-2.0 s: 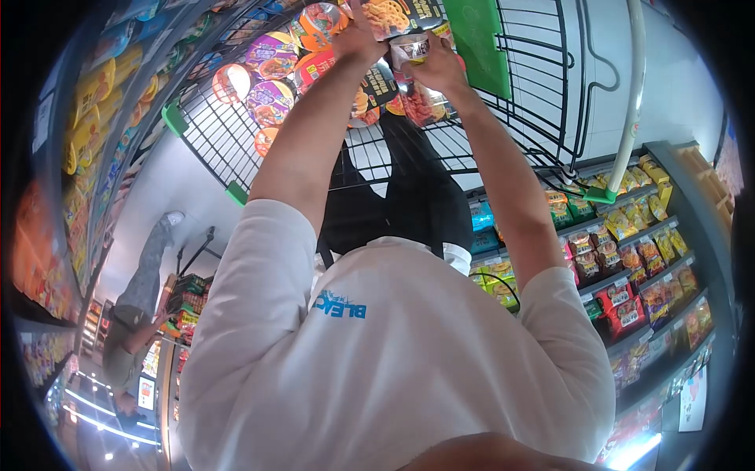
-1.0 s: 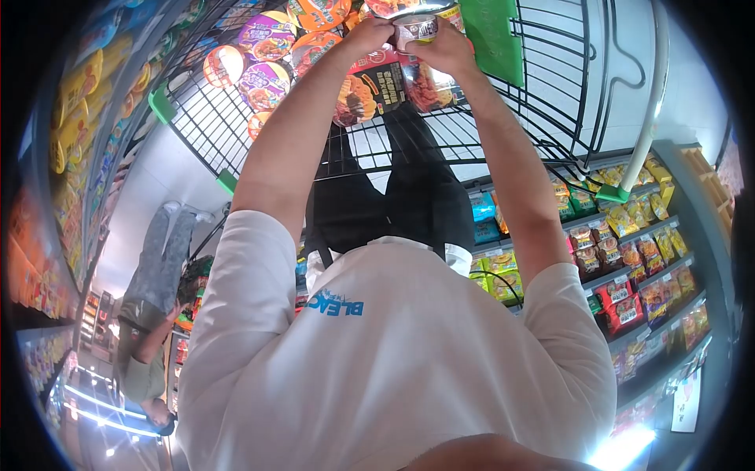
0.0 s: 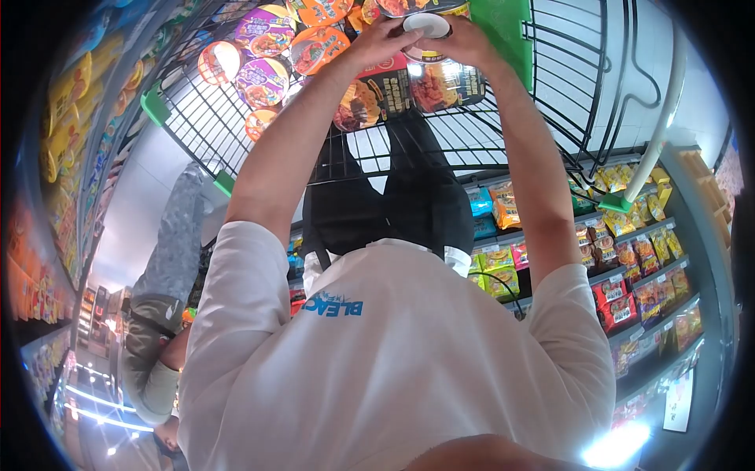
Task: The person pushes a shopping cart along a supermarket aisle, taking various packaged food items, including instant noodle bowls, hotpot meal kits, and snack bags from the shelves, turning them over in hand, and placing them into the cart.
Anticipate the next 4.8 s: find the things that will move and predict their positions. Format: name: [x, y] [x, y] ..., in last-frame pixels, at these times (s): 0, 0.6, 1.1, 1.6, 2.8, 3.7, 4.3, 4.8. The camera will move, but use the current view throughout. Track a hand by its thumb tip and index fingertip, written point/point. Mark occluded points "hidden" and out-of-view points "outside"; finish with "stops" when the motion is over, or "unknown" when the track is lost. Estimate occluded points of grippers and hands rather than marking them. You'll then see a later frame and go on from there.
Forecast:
wire shopping cart with green trim: [399, 82] [399, 82] [399, 82] [399, 82] [399, 82] [399, 82] [372, 94] [293, 141]
small white noodle cup: [426, 34] [421, 33] [412, 32] [417, 30] [412, 22] stops
red and black hotpot meal box: [372, 92] [372, 92] [372, 92] [372, 92] [358, 61] [345, 35] stops
red and black hotpot meal box: [446, 81] [446, 81] [446, 81] [446, 81] [446, 69] [426, 60] stops
left hand: [422, 39]/[417, 27] [418, 40]/[405, 22] [401, 27]/[389, 8] [412, 23]/[398, 20] [336, 46]/[324, 34] [297, 60]/[269, 42] [283, 175]/[275, 164] [252, 201]/[246, 192]
right hand: [420, 43]/[426, 20] [420, 29]/[433, 14] [417, 27]/[435, 20] [438, 23]/[455, 16] [427, 77]/[459, 44] [676, 151]/[697, 156] [659, 43]/[653, 53] [582, 19]/[586, 37]

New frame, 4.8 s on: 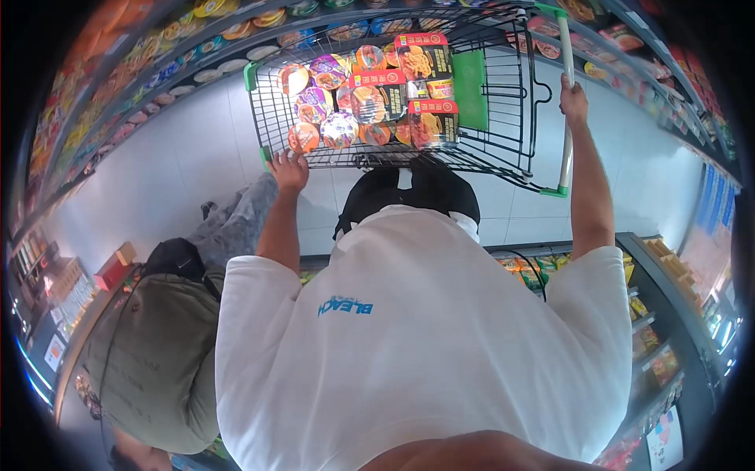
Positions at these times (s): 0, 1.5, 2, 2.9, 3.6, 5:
wire shopping cart with green trim: [395, 100] [186, 140] [157, 154] [168, 141] [276, 135] [601, 133]
left hand: [302, 159]/[299, 151] [229, 186]/[224, 190] [202, 189]/[199, 195] [249, 150]/[227, 143] [384, 140]/[358, 129] [624, 135]/[616, 121]
right hand: [562, 74]/[564, 89] [233, 69]/[234, 27] [186, 102]/[184, 90] [218, 105]/[217, 99] [369, 110]/[372, 65] [625, 126]/[630, 102]

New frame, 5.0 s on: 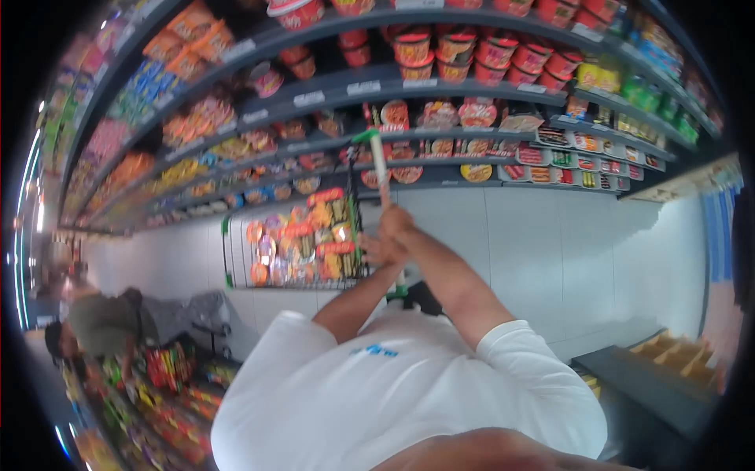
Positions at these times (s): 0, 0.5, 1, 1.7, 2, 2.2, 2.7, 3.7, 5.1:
wire shopping cart with green trim: [307, 241] [382, 223] [453, 210] [478, 208] [471, 204] [473, 205] [475, 203] stops
red instant rice tub: hidden hidden hidden outside outside outside outside [470, 173] [485, 180]
left hand: [404, 234]/[371, 222] [474, 246]/[449, 236] [548, 256]/[524, 234] [457, 231]/[444, 215] [397, 254]/[395, 245] [398, 251]/[396, 245] [394, 241]/[388, 227] [448, 137]/[462, 127] [490, 174]/[458, 142]
right hand: [383, 223]/[386, 191] [483, 210]/[488, 173] [552, 206]/[559, 174] [588, 206]/[597, 180] [566, 141]/[588, 127] [520, 24]/[544, 4] outside [503, 144]/[482, 130] [531, 165]/[505, 145]

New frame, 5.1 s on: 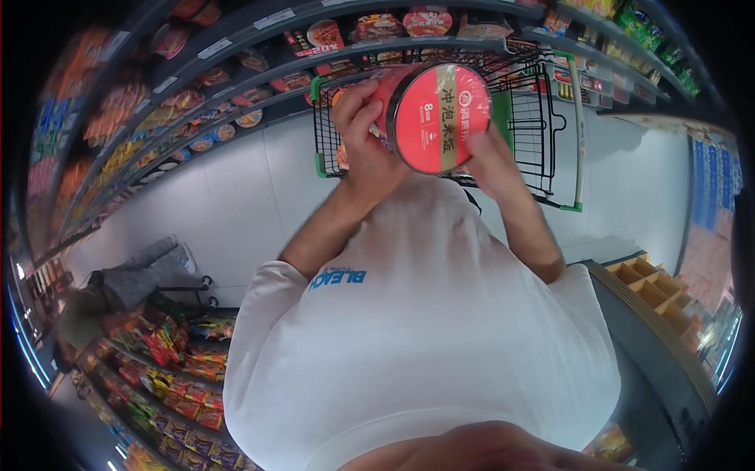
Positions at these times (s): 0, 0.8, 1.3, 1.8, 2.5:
red instant rice tub: [432, 117] [428, 89] stops
left hand: [431, 127]/[376, 101] [334, 191]/[313, 164] [324, 193]/[304, 168] [388, 155]/[376, 135] [406, 137]/[401, 136]
right hand: [488, 131]/[455, 86] [426, 89]/[430, 91] [429, 93]/[442, 95] [424, 133]/[452, 126] [428, 134]/[446, 122]

